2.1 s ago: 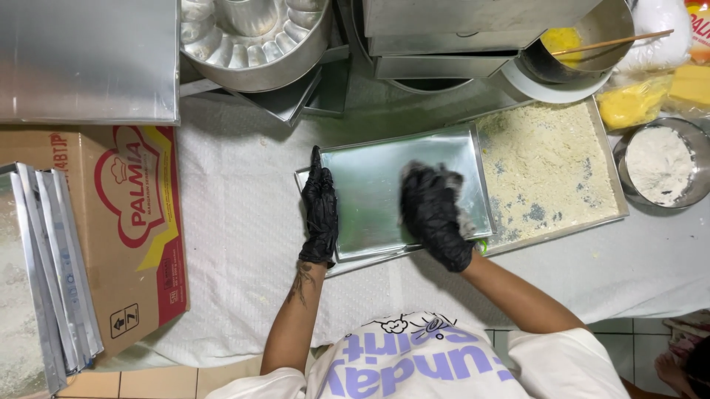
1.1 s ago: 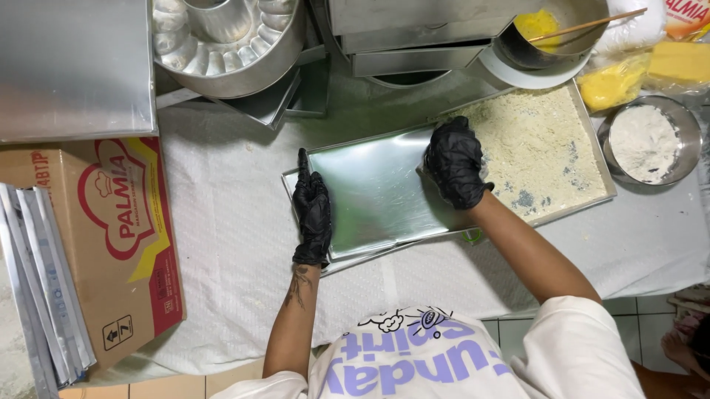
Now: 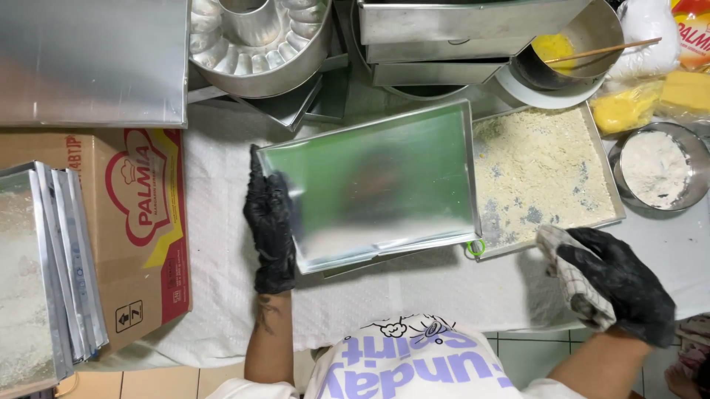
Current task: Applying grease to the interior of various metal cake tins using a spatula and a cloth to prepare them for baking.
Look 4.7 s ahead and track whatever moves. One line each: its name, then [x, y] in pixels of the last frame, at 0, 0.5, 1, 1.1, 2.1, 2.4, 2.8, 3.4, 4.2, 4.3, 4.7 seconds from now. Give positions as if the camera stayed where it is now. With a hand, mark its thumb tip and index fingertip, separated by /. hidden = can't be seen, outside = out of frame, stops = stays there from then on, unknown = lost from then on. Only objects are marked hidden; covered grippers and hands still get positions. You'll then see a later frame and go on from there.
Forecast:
shiny rectangular metal baking tray: [375, 186] [318, 188] [71, 61] [54, 52] [80, 53] [135, 28] stops
flour-dusted rectangular metal baking tray: [346, 268] [346, 268] [346, 268] [346, 268] [346, 268] [346, 268] [346, 268] [405, 198] [429, 196] [428, 196] [421, 199]
green spatula: [475, 247] [475, 247] [475, 247] [475, 247] [475, 247] [455, 227] [428, 200] [515, 181] [379, 191] [385, 185] [459, 163]
left hand: [279, 179]/[257, 154] [177, 189]/[152, 152] [162, 171]/[142, 135] [172, 153]/[147, 122] [155, 137]/[138, 121] [138, 121]/[114, 114] [305, 187]/[288, 179] [313, 179]/[307, 176] [370, 193]/[348, 163] stops
right hand: [560, 250]/[554, 232] [429, 201]/[428, 156] [196, 53]/[205, 20] [161, 30]/outside [204, 71]/[208, 32] [254, 68]/[243, 45] [431, 217]/[433, 191] [524, 202]/[530, 187] [402, 220]/[398, 203] [416, 201]/[404, 187] [457, 192]/[462, 181]

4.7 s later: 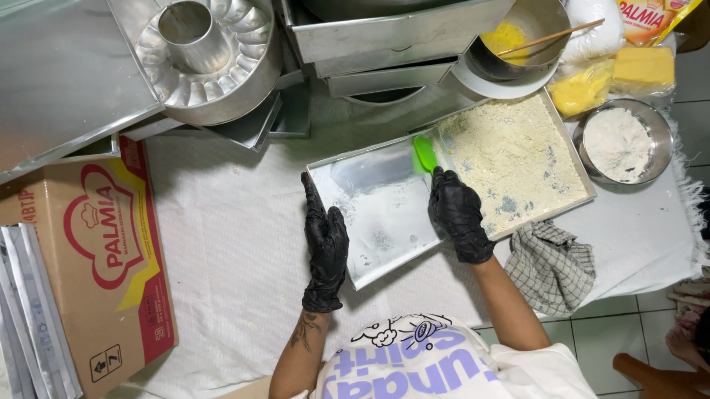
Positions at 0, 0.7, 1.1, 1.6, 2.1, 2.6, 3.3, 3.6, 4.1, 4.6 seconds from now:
flour-dusted rectangular metal baking tray: [388, 205] [392, 202] [391, 197] [390, 199] [388, 197] [389, 197] [383, 191] [385, 195] stops
green spatula: [428, 162] [410, 168] [342, 187] [365, 177] [341, 182] [353, 166] [348, 172] [343, 162] [348, 183] [353, 197]
left hand: [335, 209]/[310, 182] [333, 212]/[309, 184] [334, 210]/[310, 181] [334, 207]/[309, 171] [333, 209]/[308, 173] [333, 206]/[306, 174] [329, 193]/[303, 166] [329, 188]/[303, 164] [322, 180]/[300, 159] [320, 184]/[317, 164]
right hand: [429, 191]/[433, 179] [414, 191]/[425, 204] [368, 221]/[363, 203] [401, 202]/[387, 185] [377, 222]/[370, 206] [375, 185]/[371, 169] [366, 181]/[363, 163] [358, 172]/[359, 169] [362, 189]/[368, 188] [370, 200]/[377, 199]

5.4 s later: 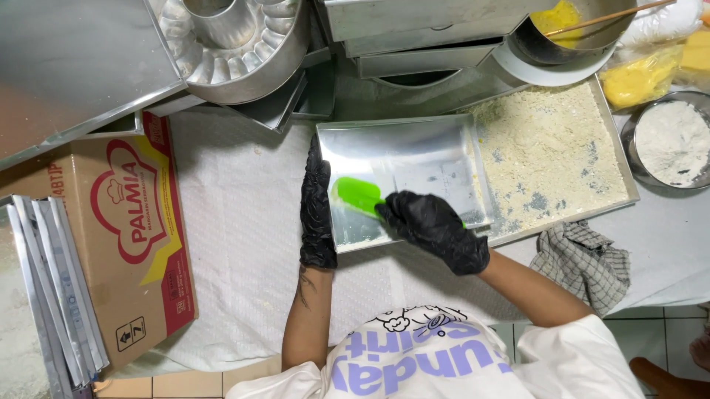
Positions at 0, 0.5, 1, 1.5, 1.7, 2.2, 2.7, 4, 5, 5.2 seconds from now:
flour-dusted rectangular metal baking tray: [404, 181] [401, 182] [406, 184] [409, 182] [410, 188] [414, 182] [410, 182] [410, 183] [598, 107] [596, 92]
green spatula: [366, 198] [364, 201] [361, 172] [355, 151] [362, 143] [381, 225] [405, 185] [475, 161] [598, 147] [595, 127]
left hand: [327, 164]/[320, 140] [329, 168]/[320, 143] [330, 174]/[314, 146] [335, 173]/[315, 144] [332, 172]/[315, 145] [332, 173]/[318, 144] [326, 172]/[317, 149] [335, 170]/[318, 145] [536, 184]/[554, 140] [528, 195]/[552, 168]
right hand: [379, 216]/[388, 215] [378, 211]/[388, 214] [378, 193]/[385, 205] [364, 173]/[369, 160] [373, 164]/[380, 160] [399, 223]/[414, 222] [423, 177]/[430, 175] [483, 178]/[489, 171] [541, 156]/[558, 149] [542, 170]/[559, 155]

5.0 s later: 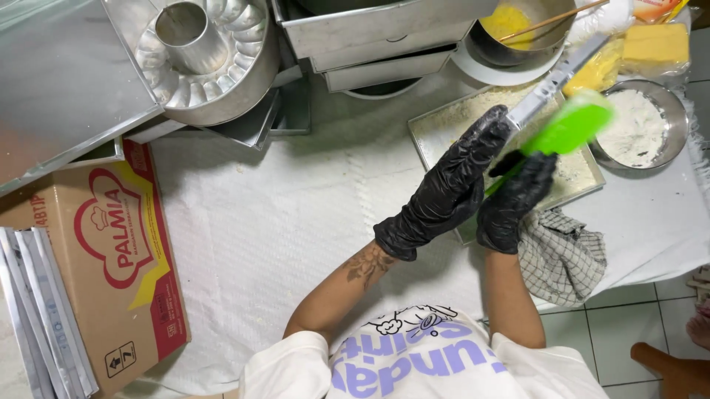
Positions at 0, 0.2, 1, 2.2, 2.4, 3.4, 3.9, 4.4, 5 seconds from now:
flour-dusted rectangular metal baking tray: [544, 98] [538, 84] [449, 174] [412, 199] [411, 199] [411, 194] [410, 191] [412, 192] [416, 193]
green spatula: [558, 136] [555, 119] [495, 156] [394, 181] [432, 147] [402, 136] [380, 149] [406, 137] [418, 132]
left hand: [500, 174]/[508, 131] [493, 185]/[509, 157] [386, 185]/[395, 170] [366, 201]/[342, 184] [366, 200]/[341, 184] [370, 194]/[343, 178] [374, 187]/[339, 173] [371, 192]/[344, 175] [376, 196]/[350, 178]
right hand: [508, 150]/[523, 142] [512, 163]/[526, 148] [485, 164]/[493, 152] [403, 203]/[397, 201] [410, 207]/[415, 191] [395, 152]/[420, 166] [387, 160]/[409, 155] [403, 151]/[409, 153] [405, 138]/[407, 146]

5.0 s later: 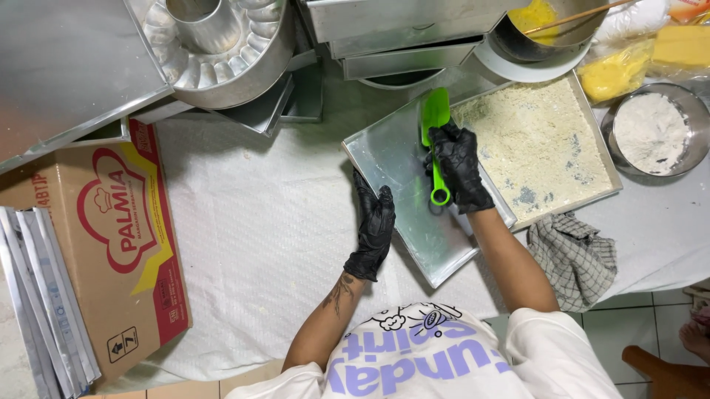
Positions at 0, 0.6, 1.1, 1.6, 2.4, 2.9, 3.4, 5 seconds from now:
flour-dusted rectangular metal baking tray: [428, 187] [429, 185] [427, 186] [423, 185] [413, 184] [417, 187] [539, 87] [417, 175]
green spatula: [436, 124] [426, 128] [384, 147] [372, 144] [400, 133] [436, 119] [574, 129] [374, 161]
left hand: [387, 189]/[362, 169] [389, 193]/[365, 172] [386, 188]/[362, 166] [379, 182]/[355, 160] [375, 178]/[350, 155] [378, 177]/[341, 154] [510, 143]/[494, 91] [350, 174]/[329, 164]
right hand: [422, 130]/[423, 139] [415, 133]/[415, 143] [389, 168]/[393, 159] [390, 158]/[388, 146] [421, 156]/[416, 149] [437, 147]/[444, 138] [557, 153]/[552, 164] [392, 183]/[399, 163]

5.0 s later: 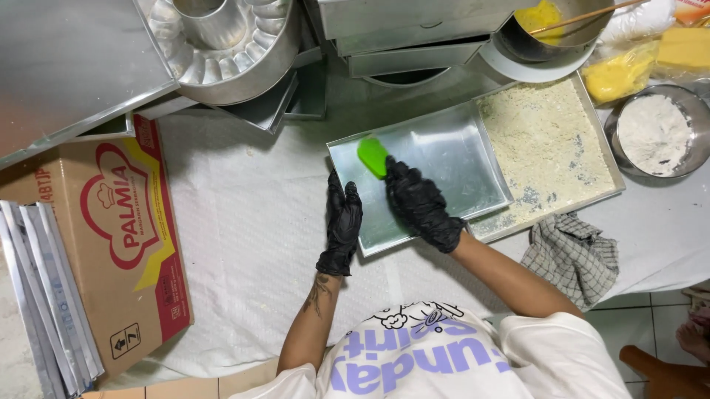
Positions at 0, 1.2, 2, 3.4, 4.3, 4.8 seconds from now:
flour-dusted rectangular metal baking tray: [419, 176] [422, 177] [425, 175] [416, 174] [568, 101] [562, 100]
green spatula: [377, 162] [461, 129] [467, 124] [474, 123] [607, 160] [633, 73]
left hand: [353, 174]/[331, 164] [363, 165]/[340, 153] [365, 175]/[343, 155] [360, 180]/[342, 157] [459, 187]/[472, 173] [442, 182]/[463, 179]
right hand: [394, 184]/[402, 164] [448, 140]/[451, 141] [451, 126]/[449, 140] [480, 135]/[500, 150] [571, 163]/[602, 161] [622, 100]/[641, 91]

